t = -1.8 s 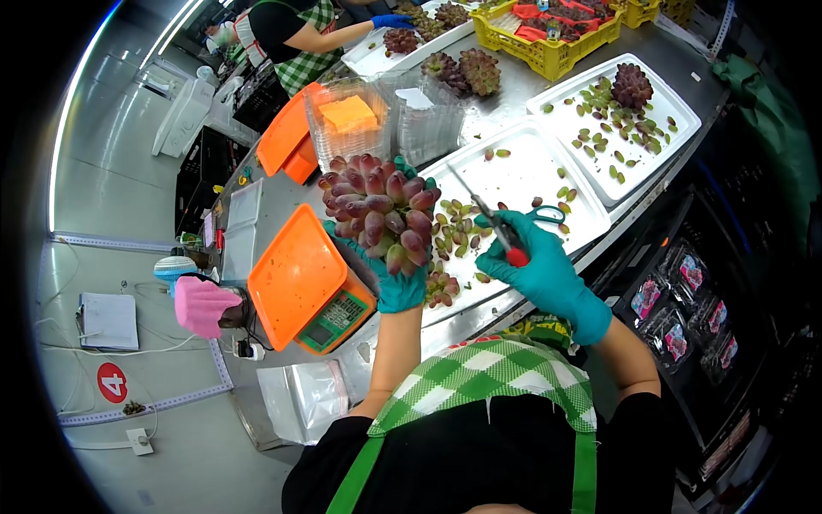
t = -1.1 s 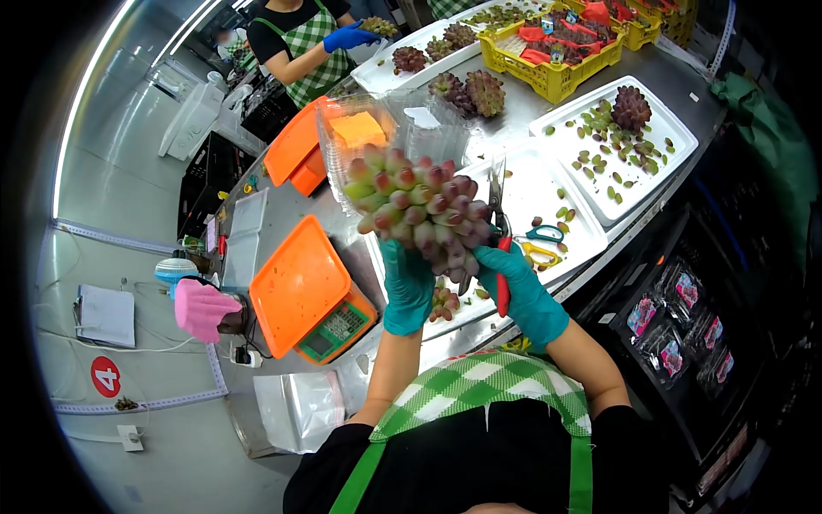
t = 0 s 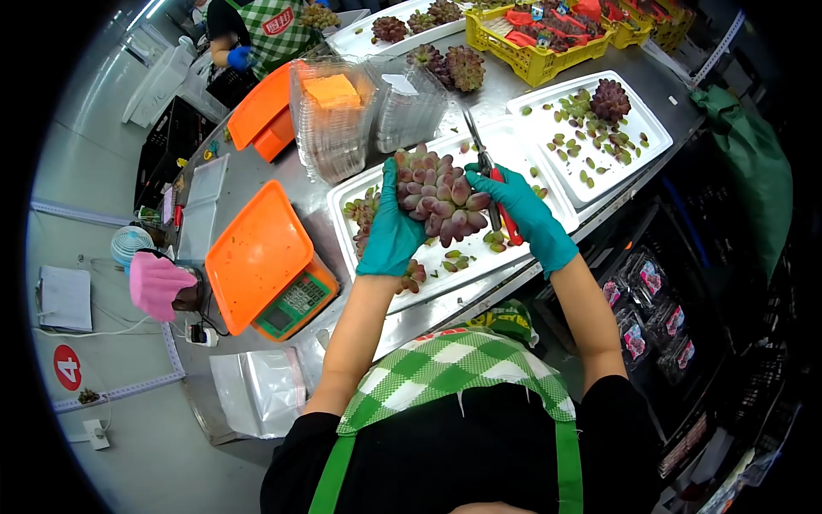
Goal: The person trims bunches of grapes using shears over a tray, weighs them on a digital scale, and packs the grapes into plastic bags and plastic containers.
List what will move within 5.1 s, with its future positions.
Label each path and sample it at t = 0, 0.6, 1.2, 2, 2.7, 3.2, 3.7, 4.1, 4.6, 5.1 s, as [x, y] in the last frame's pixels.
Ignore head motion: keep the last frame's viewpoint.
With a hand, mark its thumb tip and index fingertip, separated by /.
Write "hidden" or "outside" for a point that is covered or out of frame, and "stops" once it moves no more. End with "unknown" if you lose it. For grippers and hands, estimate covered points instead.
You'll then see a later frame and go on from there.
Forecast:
large red-green grape bunch: [437, 194] [386, 201] [387, 203] [408, 209] [406, 213] [403, 207] [410, 198] [404, 202] [419, 207] [419, 215]
red-handled pruning shears: [487, 167] [466, 180] [479, 195] [464, 184] [494, 188] [515, 209] [522, 209] stops
left hand: [390, 164]/[414, 169] [347, 195]/[384, 166] [327, 199]/[375, 169] [362, 199]/[390, 184] [359, 198]/[390, 184] [354, 199]/[390, 183] [352, 192]/[394, 173] [371, 205]/[394, 181] [419, 224]/[372, 179] [426, 231]/[385, 175]
right hand: [470, 173]/[465, 174] [447, 197]/[442, 184] [454, 226]/[468, 180] [441, 217]/[462, 170] [476, 209]/[501, 176] [493, 215]/[517, 184] [431, 222]/[436, 200] [418, 249]/[439, 200] [476, 199]/[443, 198] [472, 209]/[444, 204]

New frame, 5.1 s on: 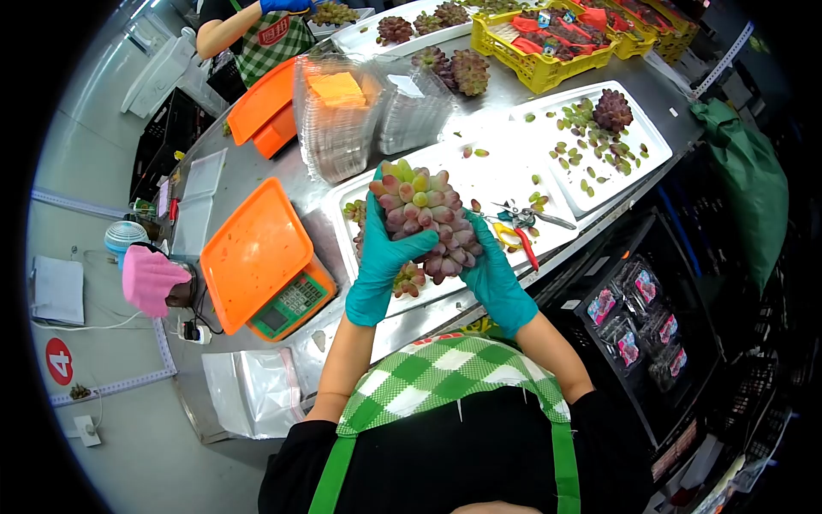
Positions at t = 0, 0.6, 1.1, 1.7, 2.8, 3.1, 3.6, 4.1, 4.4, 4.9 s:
large red-green grape bunch: [426, 220] [408, 241] [434, 247] [403, 249] [408, 267] [407, 267] [407, 251] [399, 261] stops
left hand: [436, 237]/[393, 178] [359, 237]/[391, 189] [411, 205]/[425, 201] [383, 222]/[413, 206] [389, 228]/[417, 221] [390, 229]/[415, 222] [393, 221]/[417, 205] [389, 233]/[405, 220] [379, 237]/[403, 231] [388, 229]/[409, 230]
right hand: [480, 216]/[451, 210] [450, 266]/[448, 224] [441, 257]/[457, 218] [426, 255]/[438, 215] [432, 226]/[424, 212] [430, 220]/[429, 207] [456, 169]/[459, 154] [414, 220]/[421, 198] [419, 215]/[421, 200] [432, 179]/[438, 162]

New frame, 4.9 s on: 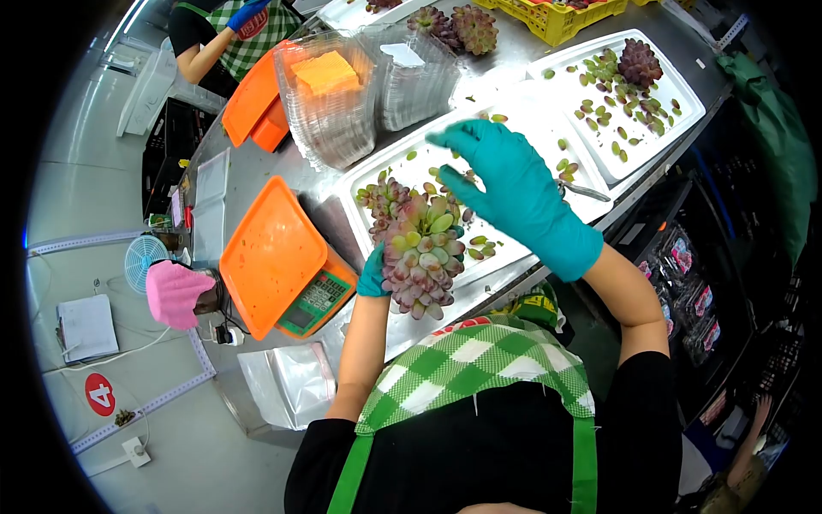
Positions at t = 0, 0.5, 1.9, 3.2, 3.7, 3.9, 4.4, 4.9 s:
red-handled pruning shears: [561, 189] [561, 189] [561, 189] [484, 251] [488, 242] [526, 181] [568, 153] [568, 153]
yellow and teal scissors: [522, 197] [522, 197] [522, 197] [522, 197] [522, 197] [522, 197] [525, 197] [503, 205]
left hand: [401, 222]/[426, 217] [401, 219]/[427, 212] [375, 221]/[414, 211] [393, 277]/[397, 215] [394, 257]/[393, 214] [369, 233]/[396, 218] [383, 231]/[414, 221] [397, 269]/[396, 216]
right hand: [437, 179]/[441, 155] [422, 216]/[436, 214] [544, 232]/[567, 170] [496, 285]/[535, 286] [504, 275]/[537, 269] [524, 213]/[534, 184] [535, 211]/[529, 181] [533, 225]/[506, 223]

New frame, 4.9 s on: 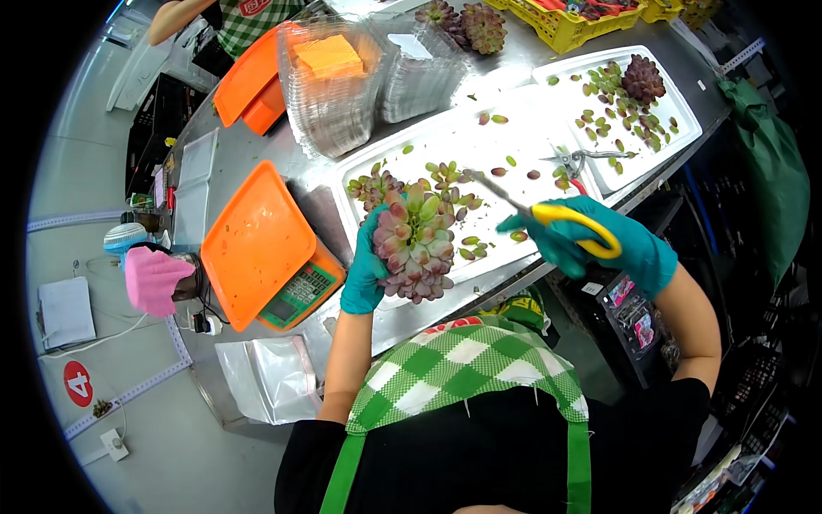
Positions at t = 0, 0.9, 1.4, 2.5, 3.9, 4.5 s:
large red-green grape bunch: [414, 243] [422, 256] [421, 252] [420, 267] [430, 246] [432, 241]
yellow and teal scissors: [530, 213] [505, 262] [500, 265] [508, 240] [527, 228] [528, 229]
left hand: [391, 266]/[391, 210] [394, 268]/[409, 218] [391, 253]/[404, 215] [406, 230]/[431, 222] [417, 238]/[428, 199] [411, 250]/[433, 200]
right hand: [547, 233]/[516, 228] [524, 282]/[502, 277] [507, 285]/[500, 260] [531, 219]/[480, 195] [553, 240]/[517, 196] [548, 240]/[541, 215]

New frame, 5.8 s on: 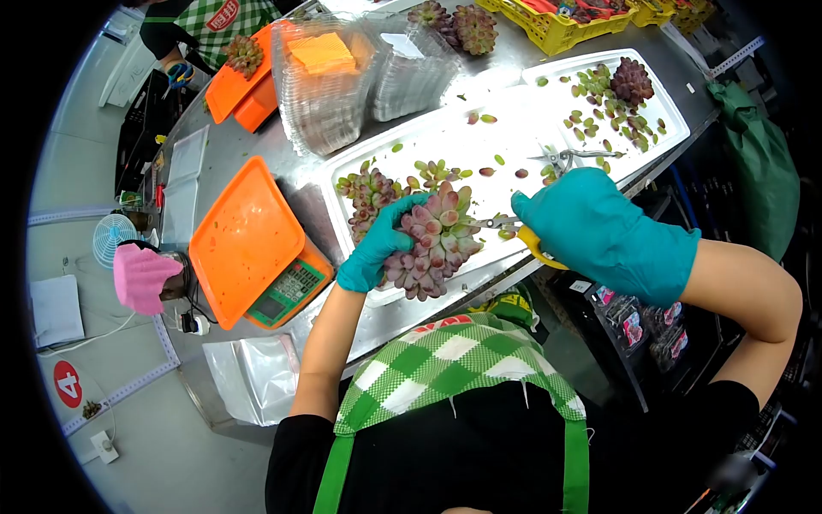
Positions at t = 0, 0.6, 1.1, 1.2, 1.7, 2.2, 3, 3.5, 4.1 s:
large red-green grape bunch: [432, 239] [425, 253] [423, 261] [423, 261] [418, 249] [379, 252] [387, 289] [227, 285] [213, 256]
yellow and teal scissors: [520, 226] [519, 243] [512, 252] [511, 252] [509, 235] [493, 242] [471, 285] [489, 215] [481, 221]
left hand: [409, 245]/[430, 201] [405, 260]/[427, 206] [412, 253]/[432, 218] [411, 261]/[434, 218] [399, 215]/[423, 208] [343, 228]/[385, 208] [358, 277]/[368, 243] [199, 274]/[214, 244] [192, 240]/[209, 232]
right hand: [550, 232]/[548, 223] [540, 257]/[527, 229] [534, 266]/[520, 236] [532, 263]/[519, 236] [533, 243]/[509, 218] [507, 255]/[480, 218] [503, 284]/[462, 252] [491, 226]/[501, 196] [486, 233]/[497, 204]

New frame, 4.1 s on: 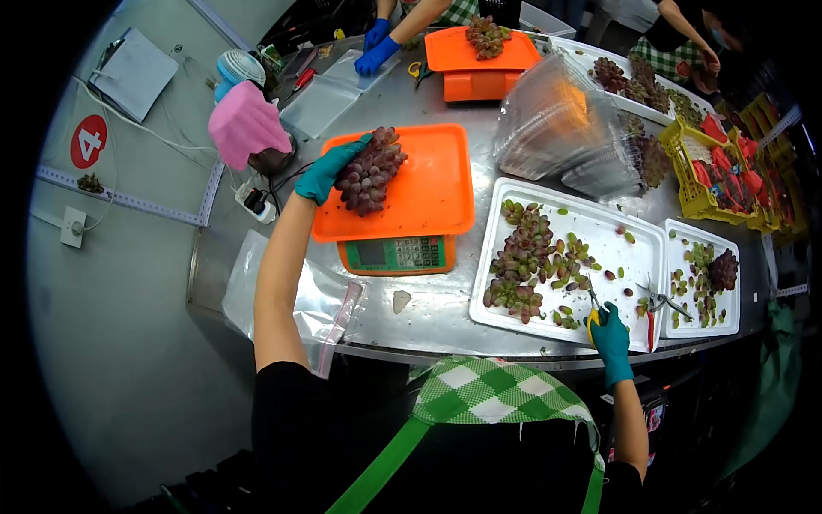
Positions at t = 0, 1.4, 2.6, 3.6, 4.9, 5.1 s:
large red-green grape bunch: [370, 170] [355, 174] [369, 172] [379, 228] [532, 229] [545, 224]
left hand: [366, 140]/[382, 147] [344, 343]/[352, 344] [329, 153]/[341, 144] [333, 226]/[361, 208] [484, 196]/[510, 179] [474, 205]/[511, 189]
right hand: [590, 319]/[608, 304] [342, 319]/[350, 314] [402, 152]/[374, 161] [409, 234]/[401, 216] [567, 255]/[581, 217] [573, 254]/[594, 215]

